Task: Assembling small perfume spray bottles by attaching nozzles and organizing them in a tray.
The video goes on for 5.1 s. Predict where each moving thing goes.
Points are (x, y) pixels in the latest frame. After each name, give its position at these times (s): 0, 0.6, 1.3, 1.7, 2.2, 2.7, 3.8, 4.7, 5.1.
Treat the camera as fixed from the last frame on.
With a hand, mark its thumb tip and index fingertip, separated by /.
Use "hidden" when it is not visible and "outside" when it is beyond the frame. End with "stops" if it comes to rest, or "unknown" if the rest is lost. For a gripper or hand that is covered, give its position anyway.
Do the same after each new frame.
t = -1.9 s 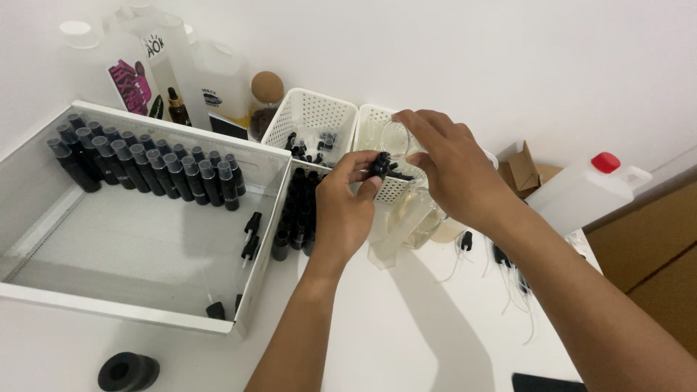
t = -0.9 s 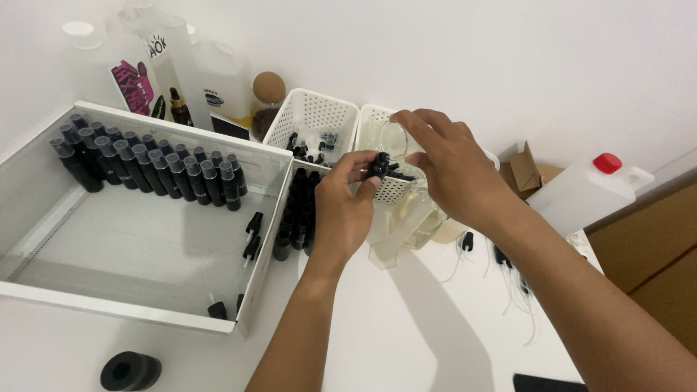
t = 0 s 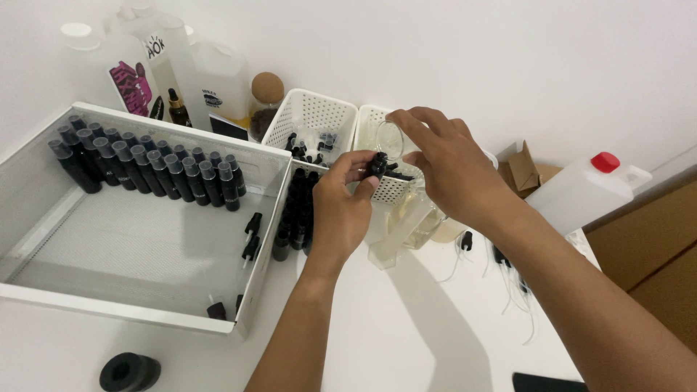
small black bottle: (375, 169) (373, 168) (367, 165) (364, 164) (365, 166) (361, 159) (371, 166) (361, 164) (365, 164)
small glass beaker: (395, 139) (392, 139) (380, 135) (375, 134) (379, 135) (539, 136) (472, 309) stops
black spray nozzle with dip tube: hidden hidden hidden hidden hidden hidden hidden (525, 262) (556, 220)
left hand: (373, 180)/(375, 154) (372, 180)/(374, 153) (365, 177)/(367, 152) (363, 176)/(366, 151) (362, 177)/(368, 155) (359, 168)/(360, 139) (370, 168)/(362, 143) (359, 165)/(351, 143) (363, 167)/(358, 142)
right hand: (412, 153)/(395, 120) (412, 152)/(391, 120) (409, 150)/(380, 116) (421, 147)/(368, 119) (433, 143)/(367, 127) (505, 159)/(563, 113) (492, 336)/(501, 288) (526, 268)/(531, 260) (556, 228)/(557, 212)

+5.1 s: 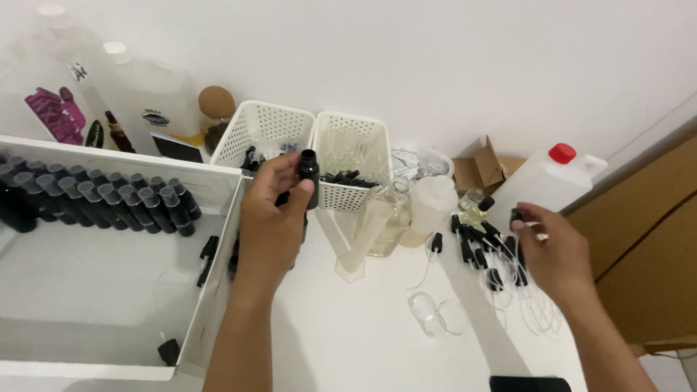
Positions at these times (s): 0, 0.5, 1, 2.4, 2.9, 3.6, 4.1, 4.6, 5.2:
small black bottle: (309, 180) (325, 183) (336, 184) (297, 184) (298, 181) (305, 190) (309, 201) (310, 180) (299, 186)
black spray nozzle with dip tube: (517, 217) (490, 179) (404, 170) (327, 156) (314, 153) (316, 150) (310, 146) (323, 147) (304, 149)
left hand: (307, 184)/(301, 157) (322, 191)/(325, 164) (336, 192)/(339, 167) (305, 174)/(319, 162) (298, 173)/(312, 161) (299, 173)/(320, 166) (305, 185)/(329, 177) (319, 186)/(316, 145) (308, 178)/(300, 159)
right hand: (518, 225)/(519, 208) (496, 187)/(511, 178) (413, 178)/(412, 158) (324, 163)/(328, 159) (316, 160)/(315, 156) (301, 157)/(315, 160) (301, 163)/(305, 160) (301, 162)/(292, 165) (288, 160)/(286, 138)

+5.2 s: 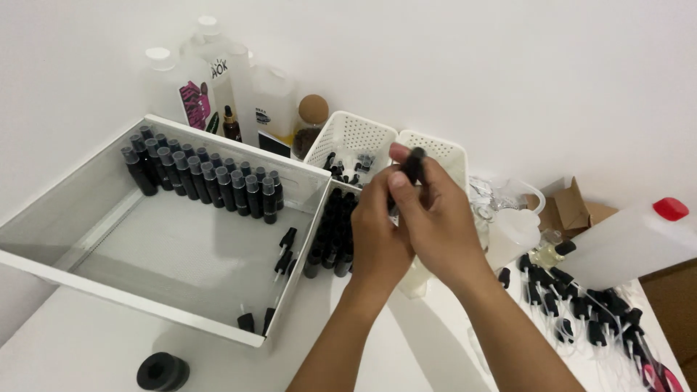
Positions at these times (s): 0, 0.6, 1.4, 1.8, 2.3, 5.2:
small black bottle: (401, 196) (496, 200) (574, 189) (562, 189) (525, 192) (151, 184)
black spray nozzle with dip tube: (414, 162) (471, 148) (519, 134) (491, 135) (457, 142) hidden
left hand: (411, 190)/(406, 171) (400, 170)/(403, 164) (342, 161)/(342, 156) (333, 162)/(334, 157) (433, 110)/(429, 121) (150, 173)/(130, 148)
right hand: (401, 170)/(396, 151) (493, 218)/(490, 189) (580, 210)/(556, 187) (568, 212)/(547, 183) (527, 208)/(515, 183) unknown

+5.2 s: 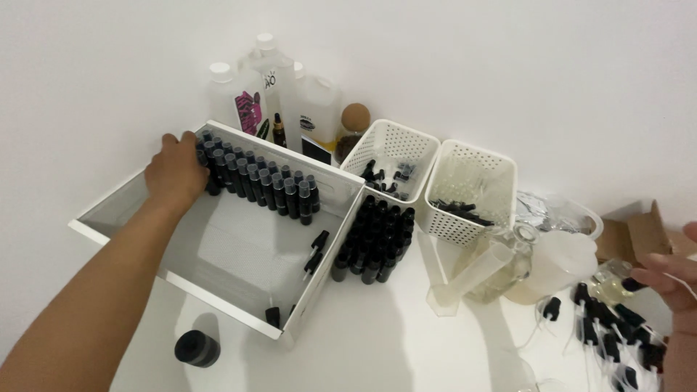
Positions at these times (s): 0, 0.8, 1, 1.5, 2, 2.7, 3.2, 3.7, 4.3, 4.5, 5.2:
glass bottle of pale yellow liquid: (493, 265) (493, 265) (493, 265) (499, 267) (510, 290) (570, 309) (555, 310) (565, 308) (574, 309) (576, 309) (580, 311)
left hand: (207, 170)/(193, 148) (439, 314)/(441, 286) (452, 312)/(443, 286) (440, 303)/(438, 285) (440, 302)/(438, 281) stops

